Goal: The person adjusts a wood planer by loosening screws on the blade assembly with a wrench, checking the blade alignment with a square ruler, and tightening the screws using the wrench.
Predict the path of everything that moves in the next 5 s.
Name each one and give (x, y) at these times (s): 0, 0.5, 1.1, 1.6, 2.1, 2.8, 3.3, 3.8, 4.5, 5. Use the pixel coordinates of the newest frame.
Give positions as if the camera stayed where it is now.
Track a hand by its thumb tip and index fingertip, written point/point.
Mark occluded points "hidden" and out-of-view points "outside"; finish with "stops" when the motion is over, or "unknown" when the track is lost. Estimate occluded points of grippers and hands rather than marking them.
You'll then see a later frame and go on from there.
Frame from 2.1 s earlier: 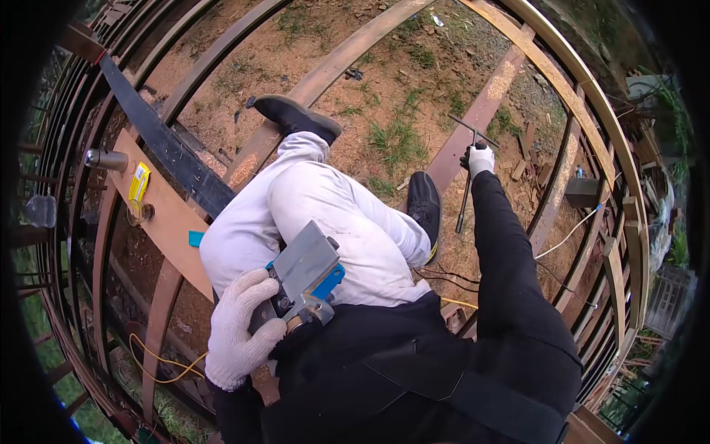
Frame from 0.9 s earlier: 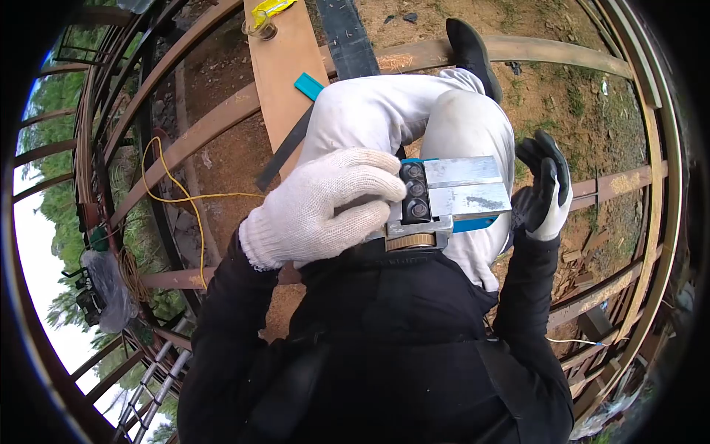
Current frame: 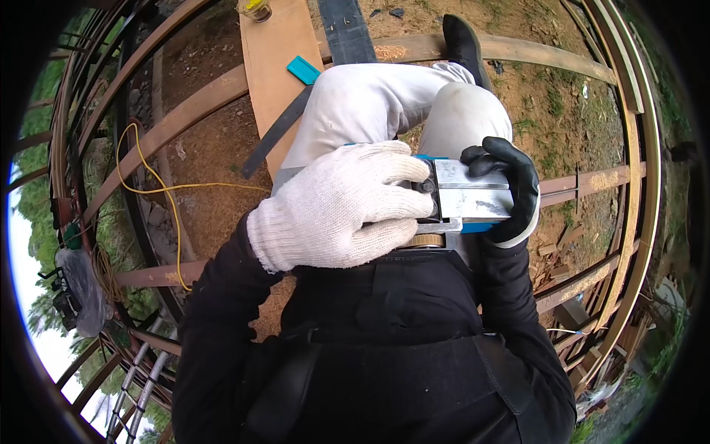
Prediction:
blue and silver electric planer: (422, 209) (417, 203) (426, 214) (435, 213) (432, 204) (428, 202) (433, 204) (434, 205) (402, 201) (402, 201)
left hand: (405, 231)/(427, 210) (400, 221)/(424, 186) (410, 223)/(432, 195) (419, 227)/(444, 193) (407, 222)/(429, 192) (407, 197)/(437, 180) (412, 211)/(437, 185) (411, 208)/(438, 182) (394, 176)/(403, 152) (380, 181)/(400, 162)
right hand: (532, 184)/(487, 142) (528, 179)/(487, 140) (519, 174)/(499, 141) (494, 183)/(488, 146) (493, 186)/(489, 149) (493, 181)/(486, 147) (492, 184)/(487, 149) (480, 209)/(488, 165) (432, 261)/(425, 236) (421, 264)/(421, 233)

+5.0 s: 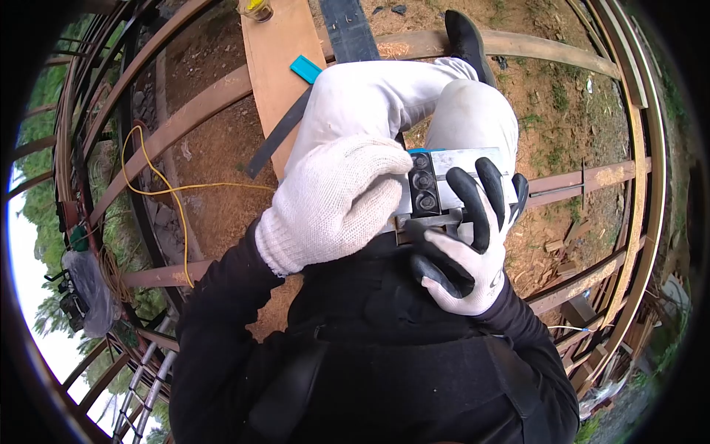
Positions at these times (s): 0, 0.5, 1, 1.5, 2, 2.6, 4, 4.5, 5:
blue and silver electric planer: (406, 200) (393, 194) (386, 191) (376, 194) (373, 191) (398, 198) (375, 200) (373, 203) (375, 208)
steel square ruler with turquoise handle: (286, 122) (286, 122) (286, 122) (292, 117) (286, 126) (306, 81) (370, 141) (375, 141) (376, 140)
left hand: (384, 180)/(403, 161) (363, 169)/(376, 153) (267, 117)/(258, 109) (281, 137)/(260, 134) (279, 141)/(274, 131) (315, 119)/(323, 119) (319, 152)/(331, 131) (337, 154)/(346, 126) (340, 152)/(353, 117)
right hand: (425, 262)/(425, 231) (428, 255)/(433, 221) (435, 248)/(430, 213) (433, 245)/(436, 208) (433, 243)/(435, 207) (430, 253)/(434, 216) (426, 234)/(437, 202) (424, 232)/(436, 201) unknown

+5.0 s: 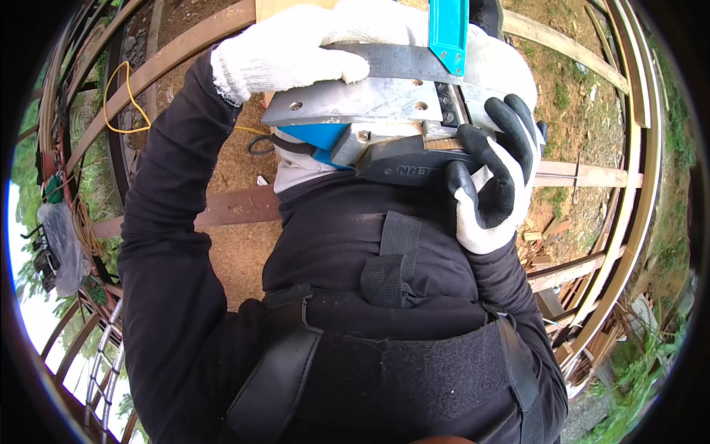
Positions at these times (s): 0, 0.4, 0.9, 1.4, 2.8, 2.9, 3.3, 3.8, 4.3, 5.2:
blue and silver electric planer: (392, 125) (393, 129) (395, 129) (388, 124) (387, 149) (388, 152) (393, 155) (403, 139) (388, 126) (391, 90)
left hand: (355, 66)/(373, 37) (368, 75)/(417, 40) (368, 75)/(417, 42) (359, 71)/(406, 35) (375, 88)/(430, 45) (377, 91)/(432, 47) (355, 67)/(375, 28) (369, 66)/(382, 30) (357, 60)/(374, 27) (351, 52)/(353, 45)

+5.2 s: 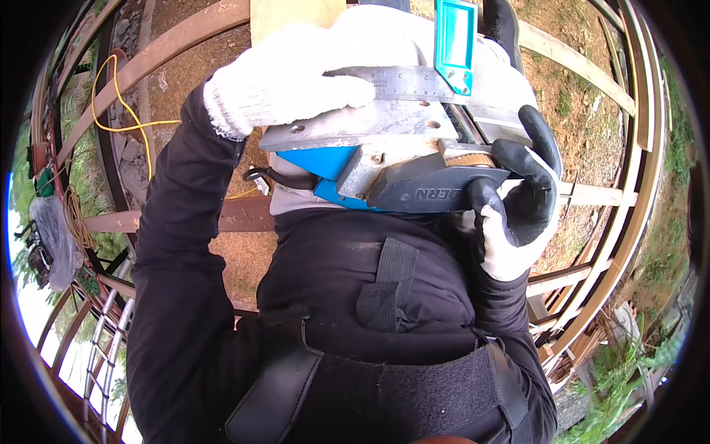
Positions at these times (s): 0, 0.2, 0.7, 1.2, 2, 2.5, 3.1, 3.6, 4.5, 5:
blue and silver electric planer: (402, 153) (403, 153) (410, 152) (408, 153) (404, 160) (407, 164) (407, 183) (405, 186) stops
steel square ruler with turquoise handle: (405, 83) (405, 84) (406, 85) (405, 86) (402, 88) (400, 100) (404, 128) (403, 132) (407, 131) (411, 132)
left hand: (359, 92)/(361, 77) (362, 90)/(370, 70) (355, 97)/(365, 73) (353, 99)/(373, 68) (362, 95)/(374, 72) (327, 113)/(366, 73) (334, 143)/(372, 101) (335, 147)/(372, 102) (338, 141)/(376, 97) (349, 145)/(379, 100)
right hand: (473, 190)/(506, 146) (468, 192)/(496, 149) (462, 194)/(494, 151) (461, 193)/(489, 155) (459, 195)/(487, 159) (459, 196)/(514, 136) (458, 206)/(505, 156) (459, 210)/(492, 176) (456, 208)/(485, 177) (456, 210)/(486, 177)

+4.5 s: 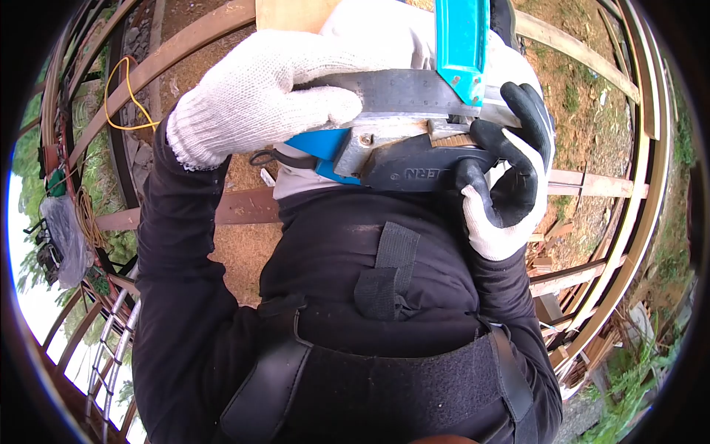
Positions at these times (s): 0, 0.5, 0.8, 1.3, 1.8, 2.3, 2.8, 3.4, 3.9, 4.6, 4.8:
blue and silver electric planer: (395, 144) (397, 145) (395, 146) (395, 147) (395, 147) (394, 149) (399, 150) (402, 162) (399, 166) (404, 148) (409, 147)
steel square ruler with turquoise handle: (397, 91) (401, 92) (401, 93) (402, 93) (402, 93) (400, 94) (403, 99) (404, 108) (401, 114) (398, 89) (399, 79)
left hand: (332, 102)/(367, 63) (342, 104)/(370, 66) (349, 104)/(371, 66) (345, 104)/(377, 65) (354, 106)/(377, 68) (337, 106)/(365, 71) (341, 112)/(372, 73) (346, 122)/(378, 82) (340, 130)/(376, 91) (340, 110)/(364, 69) (342, 102)/(365, 58)
right hand: (452, 163)/(478, 128) (453, 165)/(479, 128) (452, 164)/(478, 129) (453, 164)/(478, 130) (452, 164)/(479, 130) (451, 166)/(478, 131) (456, 176)/(497, 139) (458, 178)/(476, 148) (452, 184)/(482, 146) (427, 180)/(507, 113) (435, 171)/(512, 105)

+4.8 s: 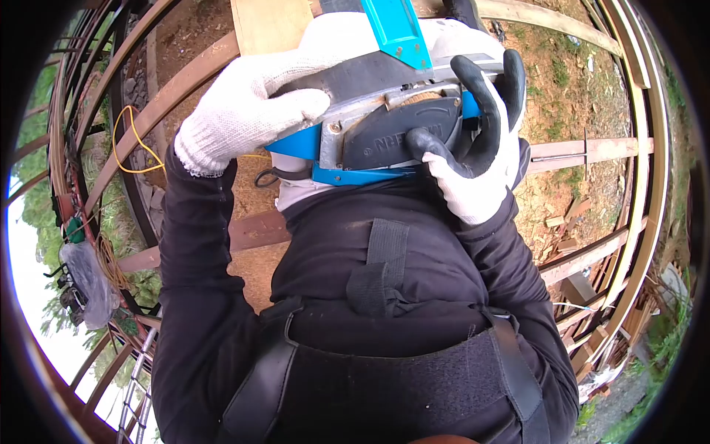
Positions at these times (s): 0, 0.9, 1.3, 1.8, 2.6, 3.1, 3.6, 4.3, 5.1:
blue and silver electric planer: (375, 129) (363, 124) (364, 121) (361, 119) (361, 105) (359, 102) (359, 102) (358, 99) (410, 73)
steel square ruler with turquoise handle: (359, 75) (350, 58) (326, 54) (337, 44) (344, 50) (346, 51) (347, 53) stops
left hand: (313, 105)/(328, 66) (318, 80)/(333, 43) (309, 78)/(338, 17) (316, 66)/(338, 19) (316, 65)/(327, 45) (314, 66)/(325, 42) (316, 70)/(324, 47) stops
right hand: (404, 145)/(459, 67) (423, 104)/(450, 37) (419, 94)/(450, 29) (419, 99)/(450, 30) (409, 107)/(447, 33) (405, 110)/(445, 35) (406, 109)/(446, 35) (411, 107)/(447, 40) (421, 113)/(453, 40)

